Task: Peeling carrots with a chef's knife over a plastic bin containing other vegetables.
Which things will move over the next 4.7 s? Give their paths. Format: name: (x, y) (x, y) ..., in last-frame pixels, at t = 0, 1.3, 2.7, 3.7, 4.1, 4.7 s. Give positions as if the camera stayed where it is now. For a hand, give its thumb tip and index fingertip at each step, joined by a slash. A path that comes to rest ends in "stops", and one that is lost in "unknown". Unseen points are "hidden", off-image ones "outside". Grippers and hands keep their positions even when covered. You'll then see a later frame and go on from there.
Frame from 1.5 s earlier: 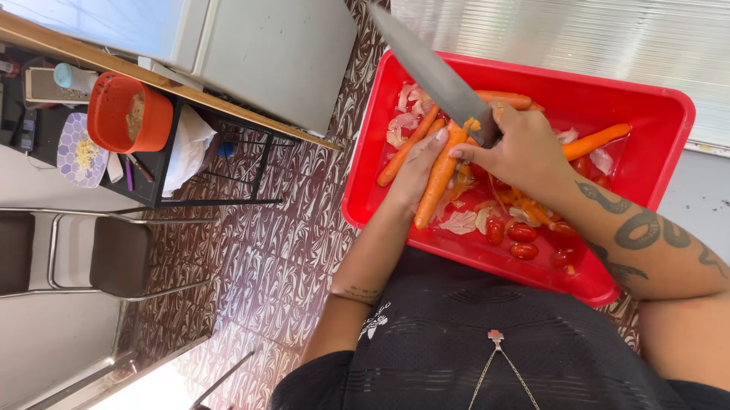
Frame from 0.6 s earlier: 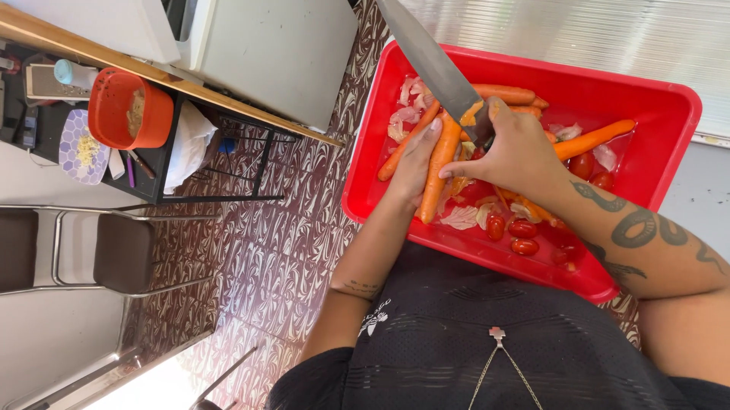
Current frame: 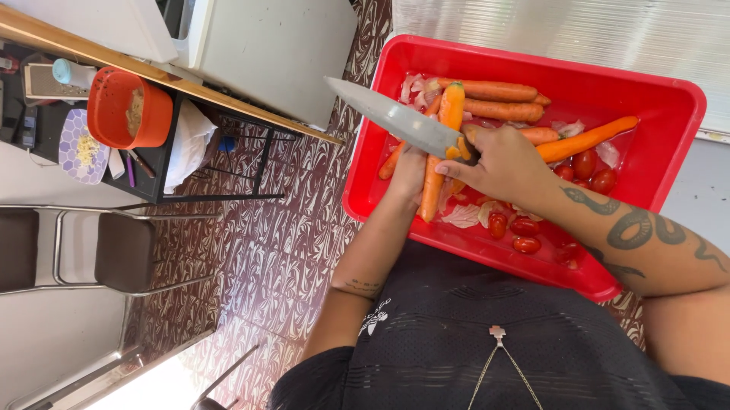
chef's knife with black handle: (413, 128) (412, 133) (408, 117) (403, 129) (405, 132) (400, 144)
carrot: (439, 151) (440, 149) (426, 147) stops
left hand: (436, 113)/(458, 127) (428, 121)/(449, 134) (419, 116)/(456, 123) (414, 121)/(452, 128) (415, 123)/(453, 129) (412, 111)/(446, 118)
right hand: (436, 171)/(474, 160) (435, 183)/(469, 152) (432, 216)/(463, 152) (433, 230)/(455, 151) (430, 230)/(452, 151) (431, 223)/(453, 153)

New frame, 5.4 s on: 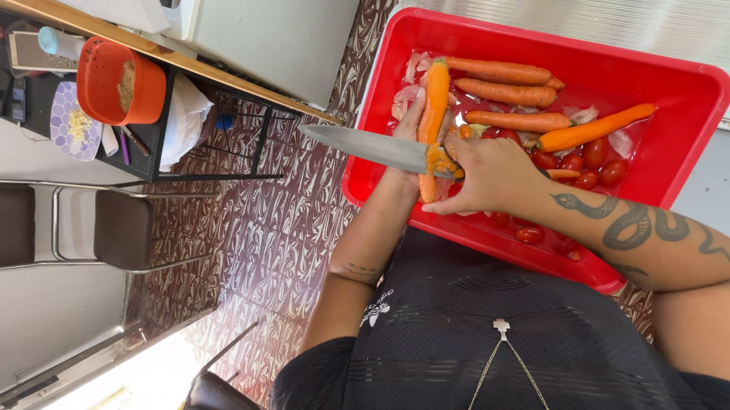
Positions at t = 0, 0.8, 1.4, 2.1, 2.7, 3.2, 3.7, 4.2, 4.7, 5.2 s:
chef's knife with black handle: (399, 154) (409, 179) (440, 129) (444, 124) (442, 101) (447, 86) (474, 50) (497, 40) (491, 48) (487, 56)
carrot: (431, 131) (411, 130) (390, 130) (394, 126) (397, 129) (417, 127) (452, 133) (462, 146) (462, 150) (464, 152)
left hand: (425, 86)/(454, 103) (400, 87)/(430, 90) (365, 86)/(402, 82) (373, 100)/(405, 94) (376, 95)/(407, 93) (406, 95)/(423, 91) (456, 116)/(465, 94) (462, 129)/(485, 100) (466, 134)/(486, 103) (470, 139)/(493, 109)
right hand: (431, 208)/(452, 150) (427, 212)/(463, 168) (459, 181)/(483, 129) (486, 115)/(465, 114) (473, 150)/(483, 118) (469, 145)/(489, 117) (488, 97)/(494, 94) (477, 127)/(525, 92) (475, 138)/(526, 100) (478, 146)/(524, 115)

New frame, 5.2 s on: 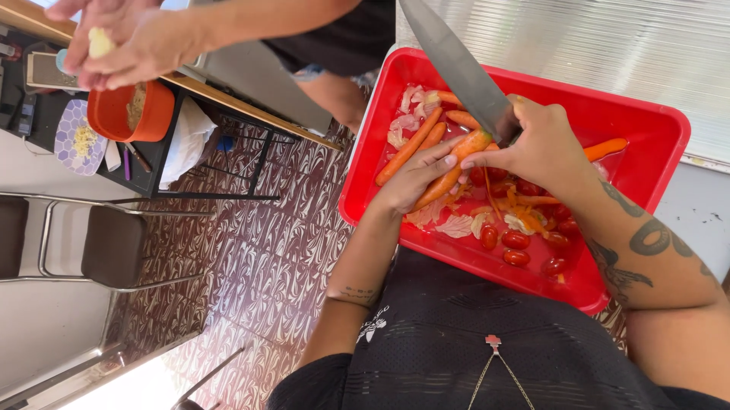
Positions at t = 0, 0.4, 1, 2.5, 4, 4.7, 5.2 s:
chef's knife with black handle: (472, 87) (450, 112) (479, 84) (464, 85) (487, 60) (485, 56) (457, 86)
carrot: (452, 171) (448, 177) (448, 177) (442, 173) (464, 149) (466, 140) (467, 133)
left hand: (457, 158)/(478, 133) (453, 151)/(472, 131) (449, 150)/(480, 141) (448, 132)/(474, 135) (491, 94)/(510, 95) (479, 93)/(493, 91) (482, 90)/(498, 98)
right hand: (465, 166)/(506, 140) (462, 155)/(500, 144) (455, 163)/(496, 128) (445, 168)/(480, 127) (464, 137)/(503, 121) (462, 159)/(506, 104) (459, 152)/(497, 128)

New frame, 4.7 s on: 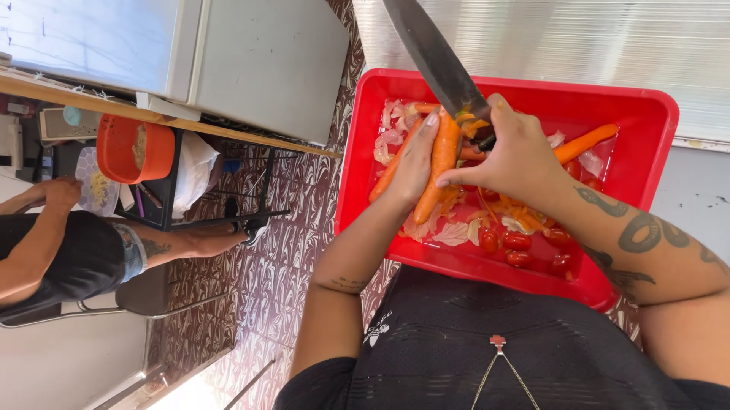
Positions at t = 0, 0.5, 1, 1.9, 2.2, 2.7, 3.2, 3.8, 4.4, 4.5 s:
chef's knife with black handle: (448, 77) (427, 107) (448, 83) (415, 130) (430, 97) (430, 98) (404, 139) (434, 92) (420, 109) (418, 110)
carrot: (443, 161) (442, 152) (434, 148) (437, 147) (436, 146) (435, 145) (432, 138) (435, 149) stops
left hand: (447, 114)/(464, 107) (450, 110)/(471, 113) (427, 108)/(453, 129) (430, 113)/(451, 136) (423, 109)/(442, 133) (419, 107)/(447, 137) (421, 101)/(444, 137) (430, 103)/(442, 146) (432, 106)/(466, 108) (428, 110)/(460, 115)
right hand: (439, 181)/(477, 121) (436, 173)/(474, 143) (441, 170)/(480, 128) (427, 179)/(461, 159) (430, 183)/(468, 132) (434, 187)/(470, 141) (430, 177)/(461, 160) (432, 185)/(468, 127) (429, 189)/(478, 159) (428, 186)/(476, 162)

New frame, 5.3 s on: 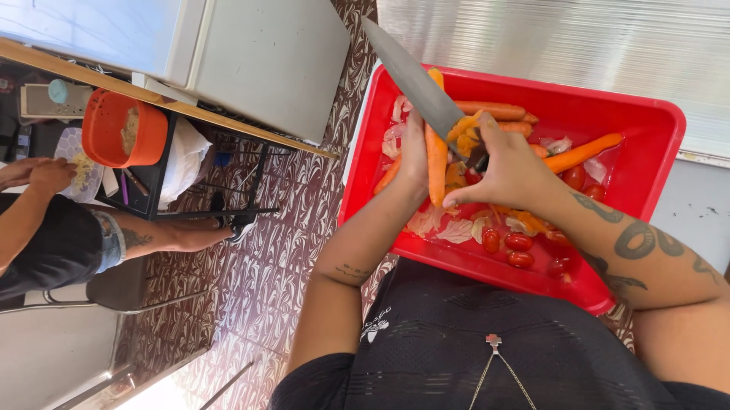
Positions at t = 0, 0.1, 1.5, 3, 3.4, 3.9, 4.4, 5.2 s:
chef's knife with black handle: (433, 105) (434, 102) (435, 98) (419, 137) (433, 111) (431, 116) (420, 142) (427, 125)
left hand: (438, 94)/(464, 101) (433, 95)/(458, 102) (394, 139)/(411, 147) (396, 137)/(412, 149) (395, 136)/(411, 148) (395, 134)/(410, 147) stops
right hand: (443, 205)/(475, 125) (444, 211)/(475, 136) (445, 212)/(471, 134) (449, 223)/(474, 157) (450, 219)/(478, 134) (448, 215)/(477, 146) (449, 218)/(473, 166) (449, 222)/(479, 163)

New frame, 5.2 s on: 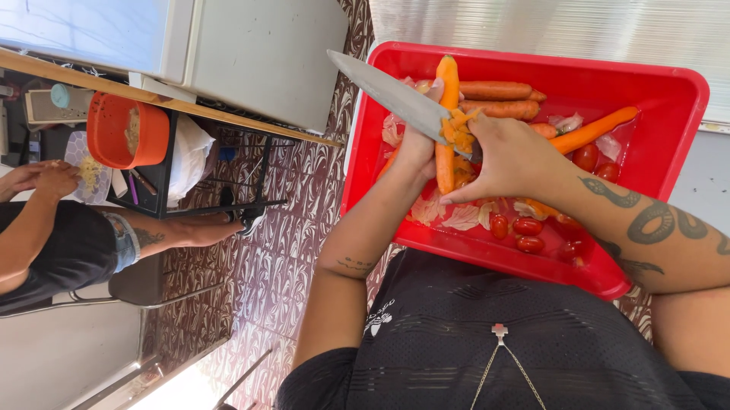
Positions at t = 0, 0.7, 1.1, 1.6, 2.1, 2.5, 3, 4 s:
chef's knife with black handle: (419, 112) (416, 112) (413, 144) (409, 161) (441, 156) (446, 156) (431, 165) (437, 145)
carrot: (445, 125) (447, 121) (442, 114) (422, 115) (365, 117) (367, 183) (395, 214) (389, 201)
left hand: (391, 116)/(405, 131) (413, 63)/(435, 80) (423, 57)/(444, 74) (401, 71)/(422, 88) (336, 80)/(370, 83) (338, 147)/(367, 140) (363, 194)/(367, 171) (357, 180)/(369, 162)
right hand: (445, 212)/(475, 149) (448, 201)/(473, 142) (440, 190)/(471, 155) (442, 200)/(463, 156) (463, 187)/(489, 152) (471, 187)/(497, 152) (462, 171)/(464, 148) (476, 185)/(478, 152)

